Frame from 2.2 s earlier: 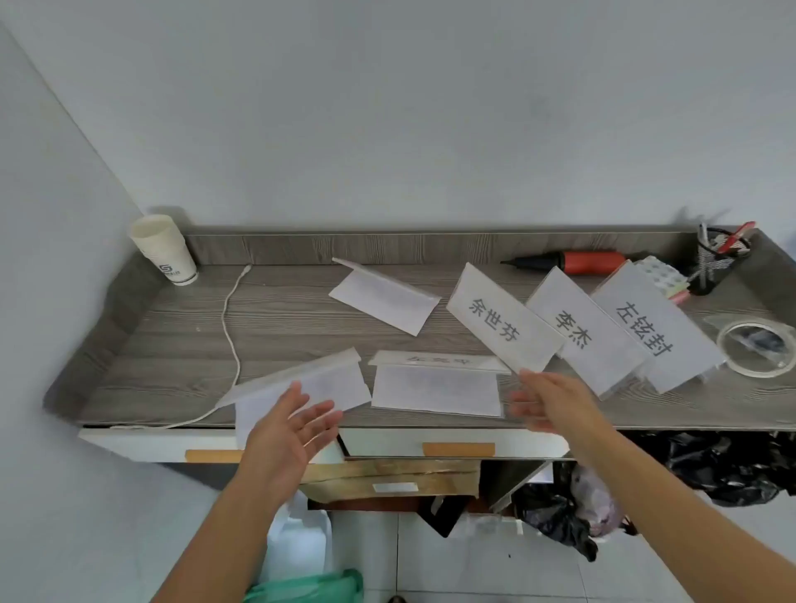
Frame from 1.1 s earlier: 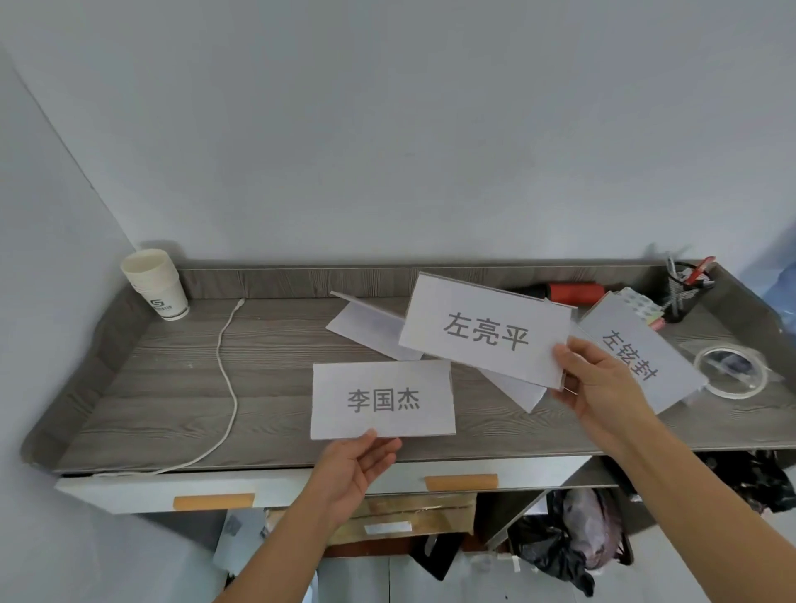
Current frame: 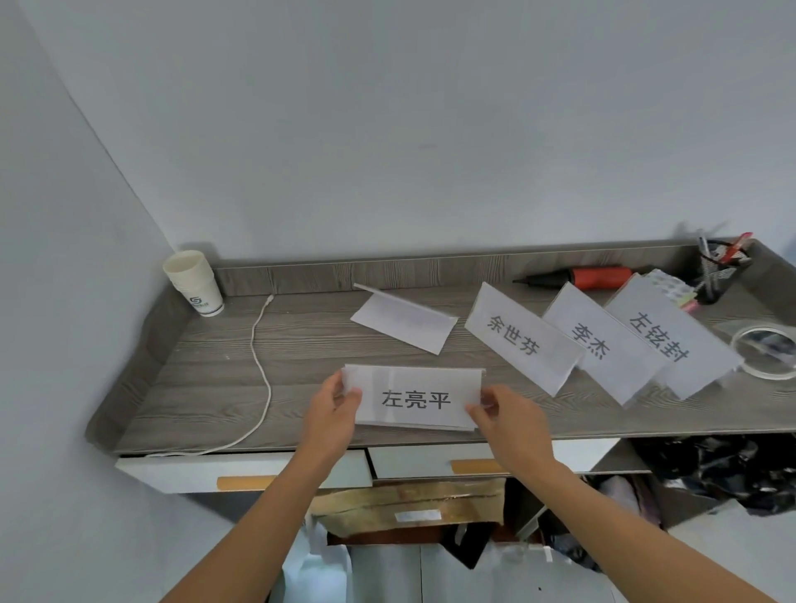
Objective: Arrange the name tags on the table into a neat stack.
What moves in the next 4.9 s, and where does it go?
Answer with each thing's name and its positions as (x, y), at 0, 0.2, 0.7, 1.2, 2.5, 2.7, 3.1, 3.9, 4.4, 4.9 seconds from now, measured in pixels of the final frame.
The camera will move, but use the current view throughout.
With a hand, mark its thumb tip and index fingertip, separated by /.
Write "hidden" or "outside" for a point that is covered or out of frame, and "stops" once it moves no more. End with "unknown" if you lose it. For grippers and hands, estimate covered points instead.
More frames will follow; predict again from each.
white name tag 左亮平: (414, 398) (410, 396) (418, 390) (428, 384) hidden hidden hidden hidden hidden hidden
white name tag 张春源: (404, 320) (404, 320) (404, 320) (408, 300) (425, 367) (425, 369) (425, 370) hidden hidden hidden
white name tag 余世芬: (521, 338) (521, 338) (521, 338) (521, 338) (521, 338) (521, 338) (521, 338) (449, 254) (448, 296) (499, 277)
left hand: (356, 388)/(358, 368) (362, 386)/(359, 365) (362, 373)/(348, 348) (370, 371)/(364, 361) (361, 368)/(350, 353) (372, 362)/(362, 346) (372, 367)/(367, 356) (320, 353)/(352, 355) (362, 357)/(381, 364) (420, 338)/(419, 339)
right hand: (469, 399)/(477, 394) (466, 399)/(473, 392) (493, 330)/(488, 341) (436, 306)/(435, 309) (490, 365)/(489, 351) (545, 349)/(555, 320) (566, 359)/(582, 361) (479, 334)/(468, 337) (476, 360)/(472, 357) (519, 360)/(517, 358)

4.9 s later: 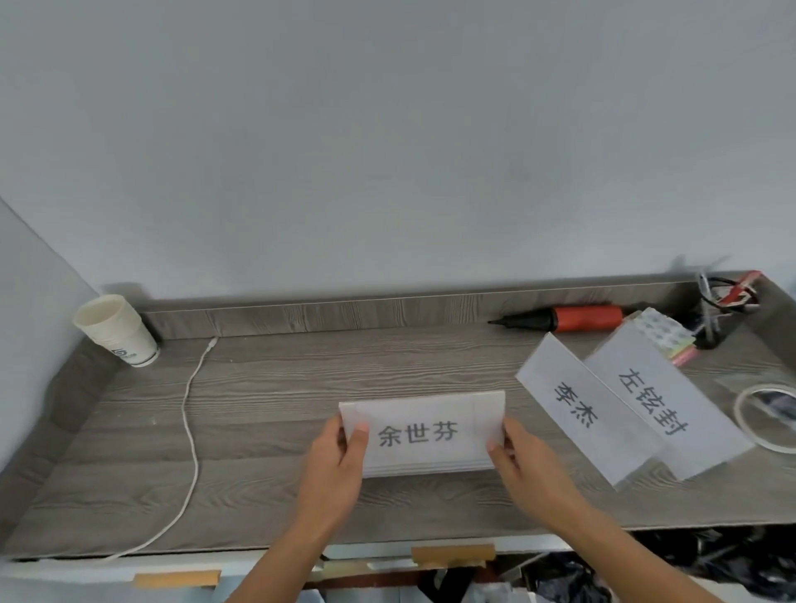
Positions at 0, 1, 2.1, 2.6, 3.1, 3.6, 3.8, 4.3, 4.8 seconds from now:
white name tag 李杰: (585, 407) (517, 343) (430, 422) (435, 420) (435, 422) hidden hidden hidden hidden
white name tag 左铉封: (662, 402) (662, 402) (662, 402) (671, 403) (600, 334) (433, 416) (439, 418) (444, 409) (441, 405)
left hand: (364, 422)/(366, 417) (349, 410)/(353, 400) (376, 428)/(363, 392) (375, 410)/(361, 372) (362, 402)/(359, 379) (333, 386)/(367, 391) (347, 390)/(372, 397) (381, 393)/(370, 381) (384, 397)/(346, 357)
right hand: (487, 441)/(485, 437) (588, 367)/(579, 383) (493, 437)/(493, 422) (705, 448)/(731, 462) (645, 381)/(636, 373) (498, 413)/(495, 426) (494, 412)/(505, 423) (465, 417)/(517, 362) (476, 422)/(520, 360)

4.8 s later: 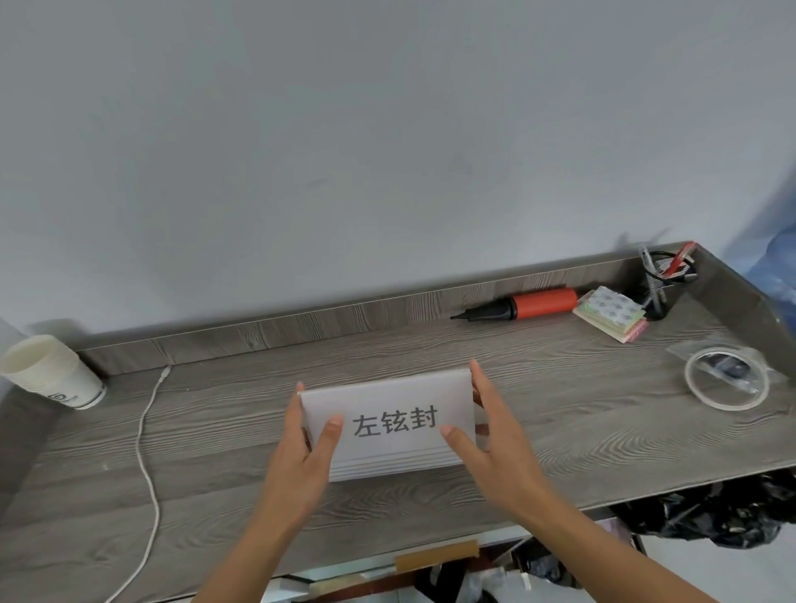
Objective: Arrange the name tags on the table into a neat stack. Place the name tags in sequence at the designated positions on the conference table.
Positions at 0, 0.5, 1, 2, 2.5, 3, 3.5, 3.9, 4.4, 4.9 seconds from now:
white name tag 左铉封: (391, 420) (370, 432) (295, 530) hidden hidden hidden hidden hidden hidden hidden
left hand: (342, 413)/(302, 375) (324, 401)/(329, 393) (286, 476)/(284, 445) unknown
right hand: (439, 426)/(475, 358) (438, 405)/(472, 364) (425, 436)/(422, 410) outside unknown

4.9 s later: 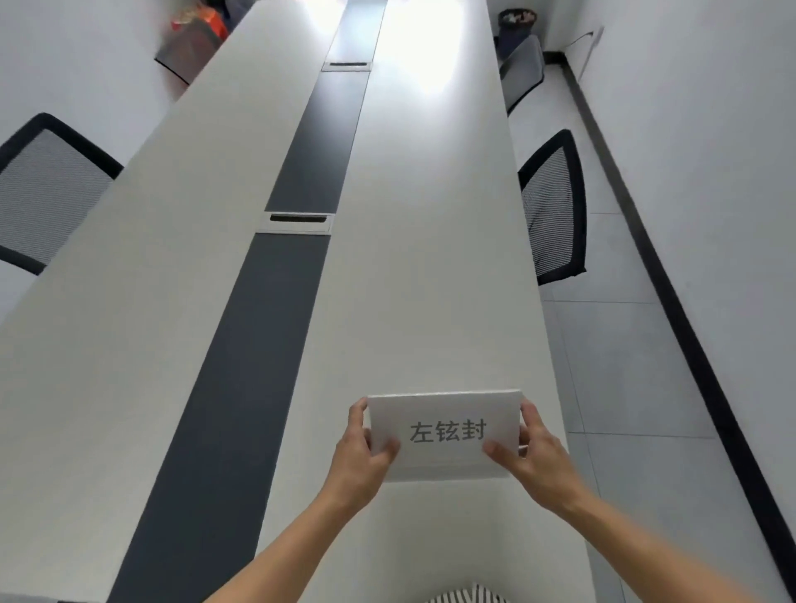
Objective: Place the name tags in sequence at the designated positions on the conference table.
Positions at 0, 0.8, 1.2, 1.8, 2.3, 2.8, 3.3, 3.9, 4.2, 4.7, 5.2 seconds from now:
white name tag 李杰: hidden hidden (446, 439) (446, 439) (446, 439) (446, 439) (446, 439) (446, 439) (446, 439) (450, 448) (446, 407)
white name tag 左铉封: (445, 430) (440, 440) (446, 399) (309, 408) (270, 319) (261, 296) (264, 293) stops
left hand: (396, 438)/(371, 396) (384, 425)/(379, 395) (373, 367)/(374, 365) (215, 391)/(239, 408) (219, 388)/(204, 377) (228, 395)/(212, 383) (227, 394)/(211, 384) (221, 387)/(211, 384) (231, 387)/(221, 374) (384, 446)/(386, 399) (387, 396)/(386, 387)
right hand: (480, 443)/(506, 390) (479, 448)/(491, 411) (501, 403)/(498, 377) (335, 404)/(333, 399) (279, 321)/(283, 314) (275, 301)/(277, 280) (285, 289)/(280, 269) (287, 296)/(285, 263) (326, 312)/(328, 301) (448, 438)/(454, 394) (495, 397)/(505, 395)

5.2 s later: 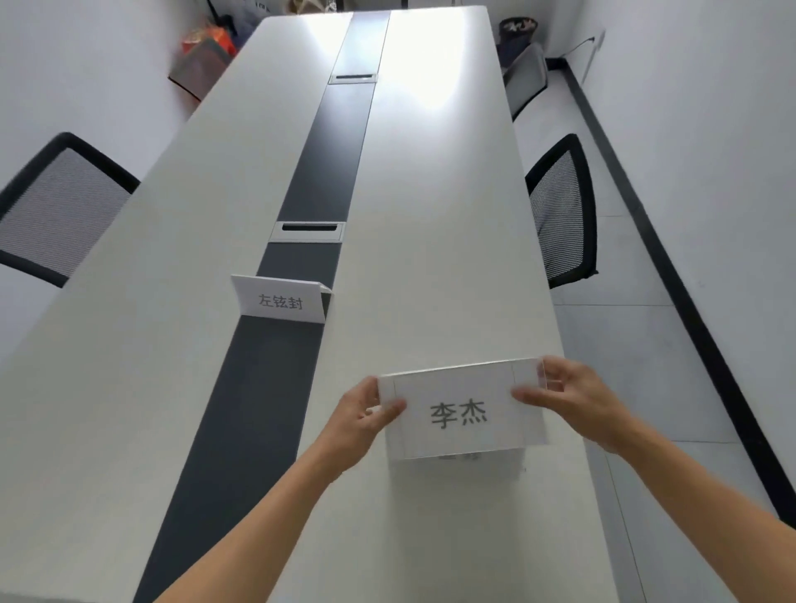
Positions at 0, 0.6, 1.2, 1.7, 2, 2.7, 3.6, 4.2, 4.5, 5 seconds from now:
white name tag 余世芬: (458, 460) (458, 460) (422, 441) (377, 593) outside hidden hidden outside outside outside
white name tag 李杰: (461, 410) (372, 451) (341, 429) (236, 524) outside hidden outside outside outside outside
left hand: (405, 398)/(404, 390) (317, 480)/(328, 456) (276, 451)/(299, 439) outside/(186, 595) outside unknown
right hand: (513, 398)/(522, 395) (492, 427)/(495, 382) (493, 442)/(492, 415) (466, 470)/(454, 437) outside outside outside outside outside outside

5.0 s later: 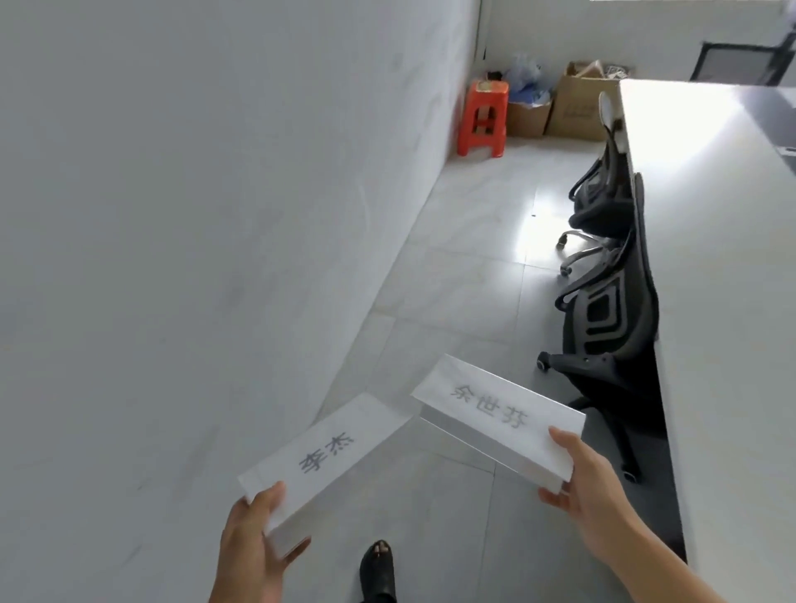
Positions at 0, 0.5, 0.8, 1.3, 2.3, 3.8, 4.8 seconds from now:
white name tag 余世芬: (496, 414) (579, 250) (669, 175) (734, 183) outside outside outside
white name tag 李杰: (327, 459) (457, 254) (523, 198) (598, 143) (708, 145) (747, 169) (690, 118)
left hand: (280, 486)/(280, 475) (430, 244)/(429, 254) (497, 187)/(497, 192) (581, 130)/(577, 141) (696, 126)/(695, 138) (737, 149)/(741, 157) (674, 96)/(673, 119)
right hand: (546, 434)/(533, 437) (618, 302)/(609, 296) (705, 225)/(696, 219) (752, 214)/(745, 219) (793, 269)/outside outside (733, 116)/(711, 129)

